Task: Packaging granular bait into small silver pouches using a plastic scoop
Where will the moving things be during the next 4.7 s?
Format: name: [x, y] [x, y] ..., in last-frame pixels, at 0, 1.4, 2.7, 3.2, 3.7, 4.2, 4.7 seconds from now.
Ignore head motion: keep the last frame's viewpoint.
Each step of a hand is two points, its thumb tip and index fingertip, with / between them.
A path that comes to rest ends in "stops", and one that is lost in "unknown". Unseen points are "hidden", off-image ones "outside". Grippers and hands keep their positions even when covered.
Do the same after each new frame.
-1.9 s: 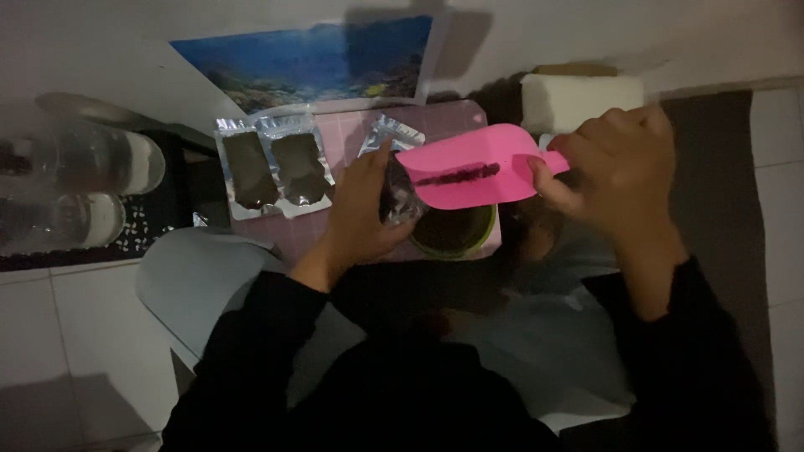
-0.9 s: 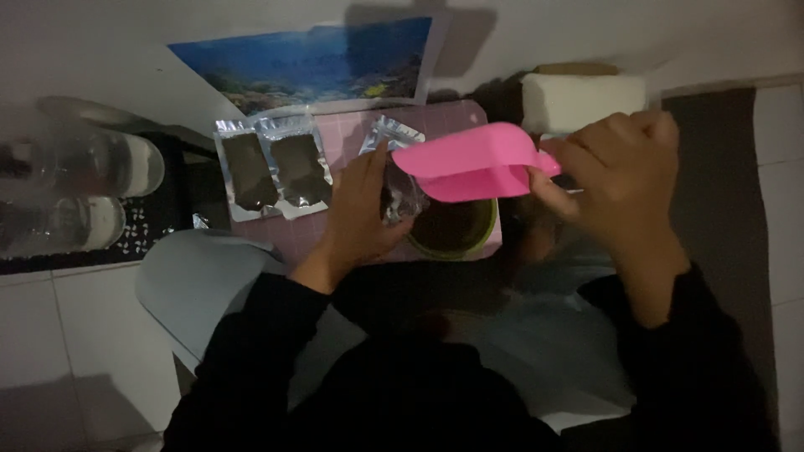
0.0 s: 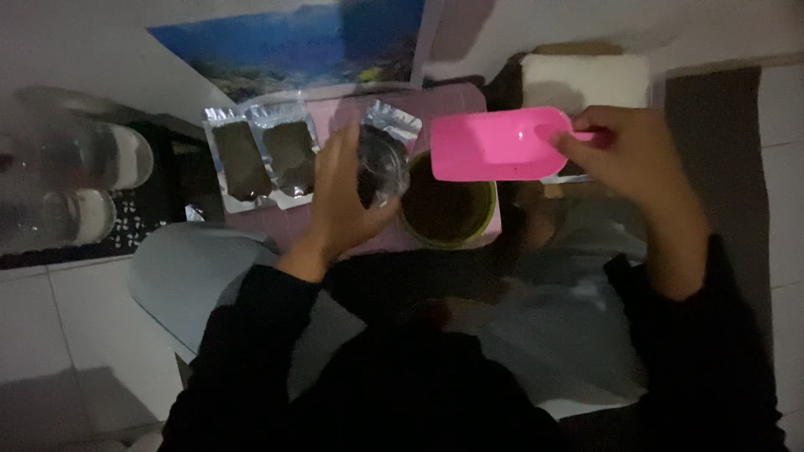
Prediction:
pink plastic scoop: [502, 144] [489, 186] [483, 148] [478, 144] [477, 150] stops
open clear and silver pouch: [381, 168] [377, 170] [391, 180] stops
left hand: [398, 189]/[359, 123] [393, 193]/[358, 109] [403, 209]/[380, 128] [404, 208]/[377, 125] stops
right hand: [557, 141]/[574, 131] [529, 175]/[540, 182] [542, 136]/[556, 137] [535, 123]/[559, 132] [539, 132]/[556, 132] [536, 133]/[556, 135] [533, 128]/[557, 131]

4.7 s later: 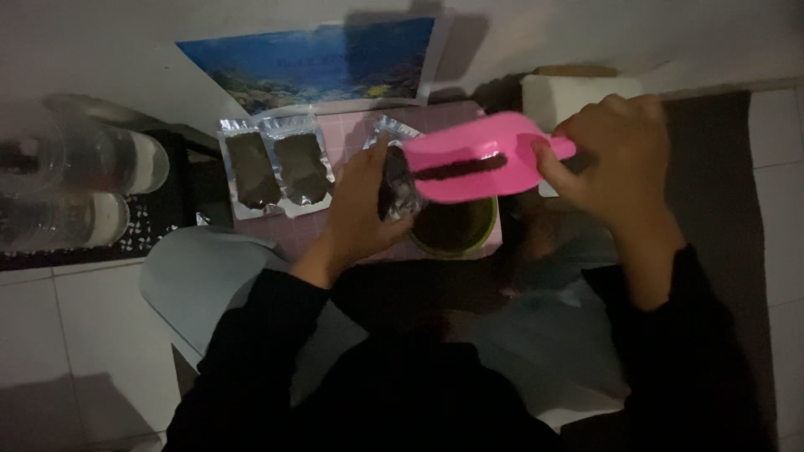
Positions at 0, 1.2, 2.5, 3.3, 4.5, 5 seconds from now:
pink plastic scoop: [480, 158] [479, 164] [506, 150] [476, 191] [492, 189] [506, 167]
left hand: [415, 211]/[387, 134] [415, 214]/[388, 138] [409, 207]/[379, 131] [399, 203]/[373, 127] [399, 204]/[380, 128] [405, 218]/[390, 137]
right hand: [537, 137]/[560, 141] [537, 148]/[560, 147] [554, 142]/[579, 138] [503, 185]/[530, 186] [536, 182]/[542, 193] [561, 159]/[570, 171]

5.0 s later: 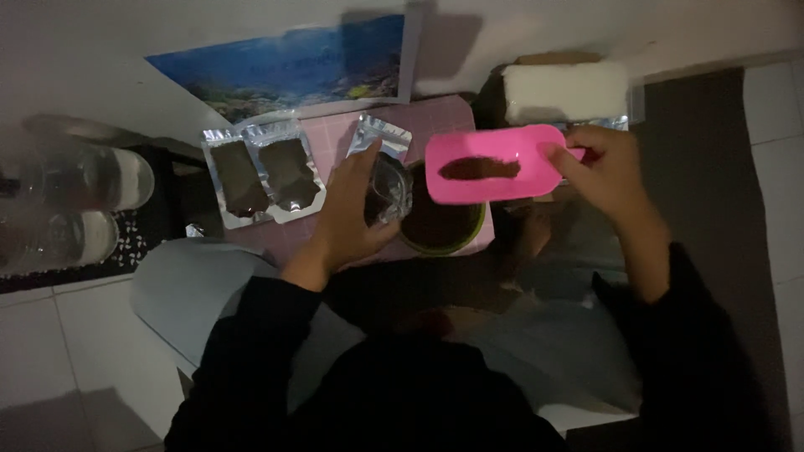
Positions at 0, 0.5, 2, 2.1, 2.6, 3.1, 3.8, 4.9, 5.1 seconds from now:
pink plastic scoop: [498, 163] [480, 156] [469, 149] [468, 154] [468, 156] [469, 149] [464, 158] [463, 157] [496, 135]
right hand: [553, 154]/[563, 165] [533, 130]/[553, 143] [528, 125]/[551, 130] [528, 129]/[551, 132] [529, 130]/[549, 132] [526, 126]/[551, 128] [522, 135]/[546, 135] [522, 142]/[542, 138] [551, 126]/[575, 118]

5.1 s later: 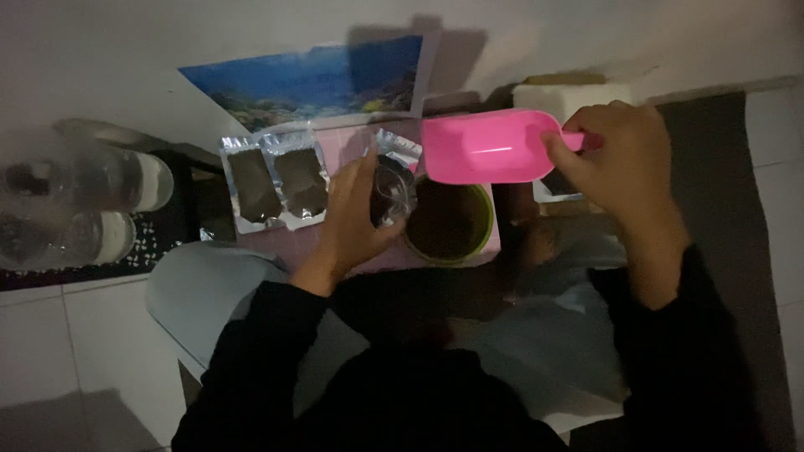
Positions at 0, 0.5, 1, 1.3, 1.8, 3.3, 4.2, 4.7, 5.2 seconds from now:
pink plastic scoop: [496, 147] [481, 196] [462, 206] [462, 208] [481, 201] [470, 173] [466, 175] [464, 177] [496, 154]
left hand: [403, 214]/[375, 145] [401, 222]/[376, 150] [401, 221]/[380, 151] [399, 218]/[380, 151] [400, 217]/[377, 147] [413, 232]/[387, 153] [411, 228]/[387, 156] [412, 225]/[387, 157] [402, 221]/[380, 153]
right hand: [550, 139]/[572, 131] [506, 182]/[536, 186] [483, 192]/[510, 200] [485, 194]/[508, 202] [522, 188]/[534, 198] [522, 153]/[543, 156] [523, 153]/[545, 155] [515, 155]/[545, 159] [541, 142]/[570, 138]

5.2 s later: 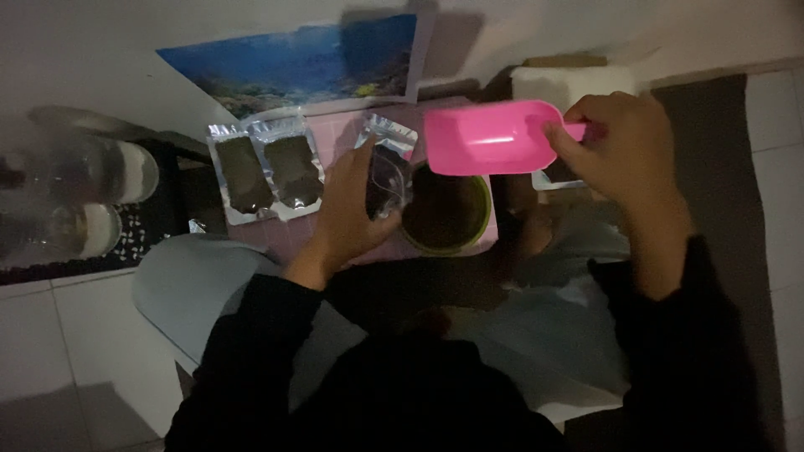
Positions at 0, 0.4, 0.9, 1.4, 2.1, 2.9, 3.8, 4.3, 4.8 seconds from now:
pink plastic scoop: [496, 138] [480, 185] [460, 197] [479, 195] [494, 183] [475, 149] [464, 153] stops
right hand: [544, 125]/[574, 121] [508, 167]/[536, 173] [484, 188]/[511, 188] [513, 185]/[531, 189] [542, 169]/[554, 181] [530, 124]/[552, 140] [519, 128]/[540, 140] stops

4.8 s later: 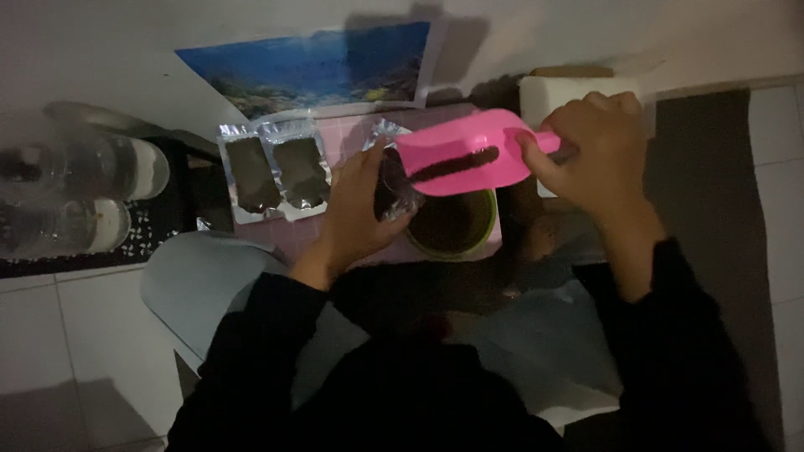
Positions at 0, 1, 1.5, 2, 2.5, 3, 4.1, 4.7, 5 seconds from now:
pink plastic scoop: [471, 153] [469, 158] [470, 152] [466, 162] [465, 162] [503, 149] [461, 201] [476, 201] [492, 203]
right hand: [520, 134]/[547, 137] [521, 135]/[551, 144] [521, 135]/[550, 138] [516, 144]/[548, 142] [514, 143]/[547, 148] [557, 141]/[576, 142] [485, 189]/[513, 192] [514, 192]/[530, 196] [534, 196]/[540, 205]

